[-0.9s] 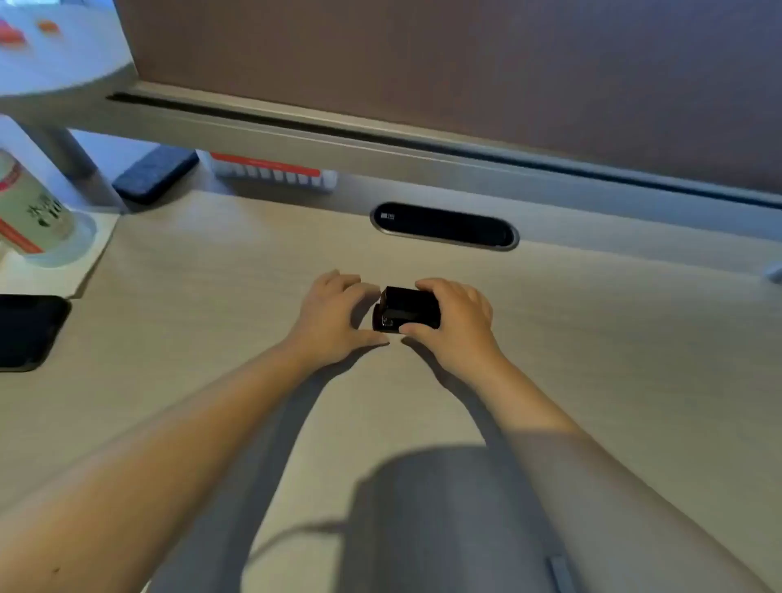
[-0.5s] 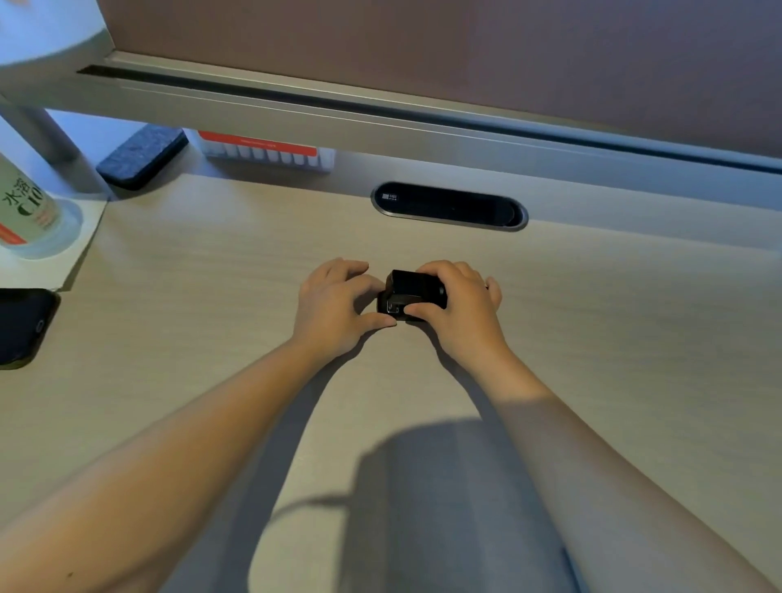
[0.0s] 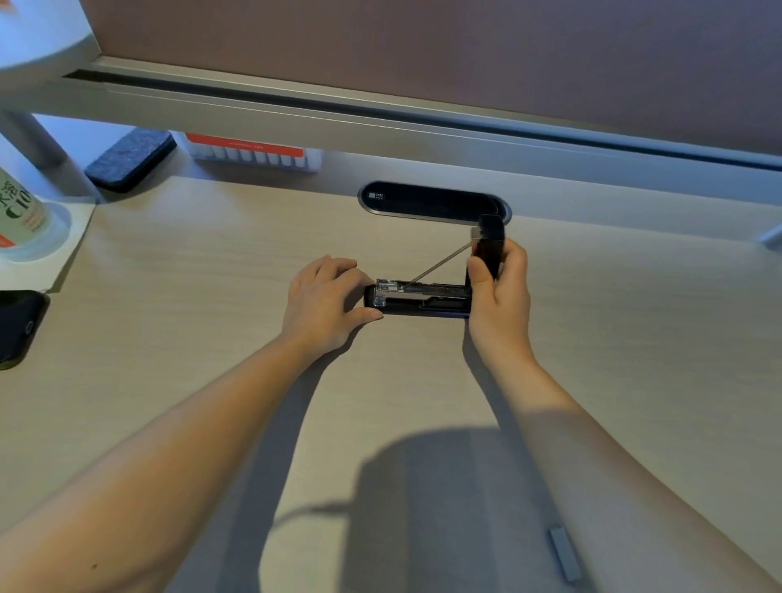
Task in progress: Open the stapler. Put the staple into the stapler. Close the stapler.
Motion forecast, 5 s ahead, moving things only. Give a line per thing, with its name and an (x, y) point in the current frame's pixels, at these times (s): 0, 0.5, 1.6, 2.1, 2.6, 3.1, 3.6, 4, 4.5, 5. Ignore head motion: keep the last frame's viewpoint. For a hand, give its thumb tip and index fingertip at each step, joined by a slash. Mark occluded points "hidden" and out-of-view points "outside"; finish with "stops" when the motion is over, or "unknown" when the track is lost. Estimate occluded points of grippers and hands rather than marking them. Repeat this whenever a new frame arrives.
black stapler: (430, 295) (456, 296) (498, 461) outside outside outside outside outside outside outside
silver strip of staples: (565, 553) (565, 553) (555, 561) outside outside outside outside hidden hidden hidden
left hand: (379, 308)/(370, 281) (378, 307)/(369, 281) (411, 484)/(395, 446) outside/(388, 562) outside/(385, 586) outside/(385, 586) outside/(386, 577) (349, 591)/(345, 532) (352, 591)/(344, 533) (383, 586)/(375, 525)
right hand: (476, 253)/(480, 234) (519, 282)/(516, 280) (563, 570)/(563, 549) outside outside outside outside outside outside outside/(462, 566)

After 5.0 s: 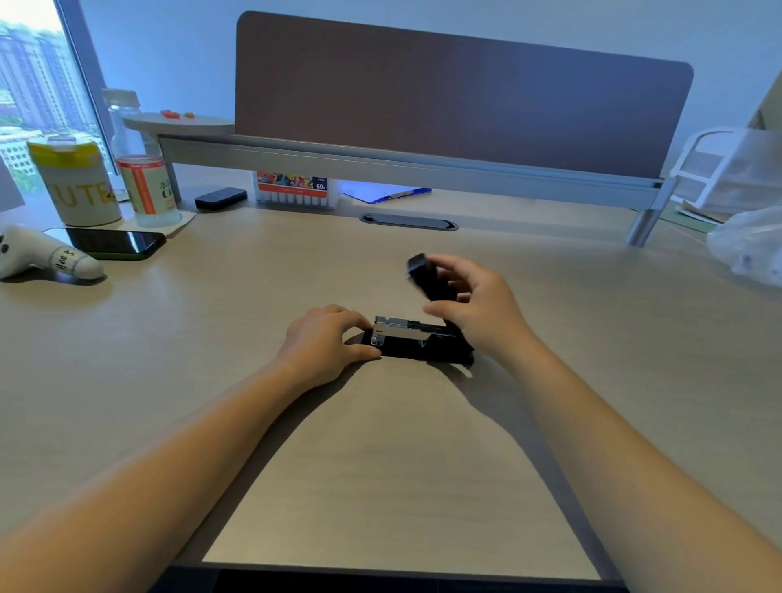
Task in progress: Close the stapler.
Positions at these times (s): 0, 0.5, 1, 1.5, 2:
black stapler: (428, 330) (418, 328) (417, 333) (421, 332) (412, 272)
left hand: (380, 343)/(373, 322) (389, 333)/(372, 322) (383, 300)/(369, 316) (384, 349)/(371, 331) (382, 284)/(373, 274)
right hand: (422, 303)/(420, 251) (419, 335)/(425, 292) (430, 352)/(437, 316) (448, 352)/(457, 318) (432, 285)/(440, 265)

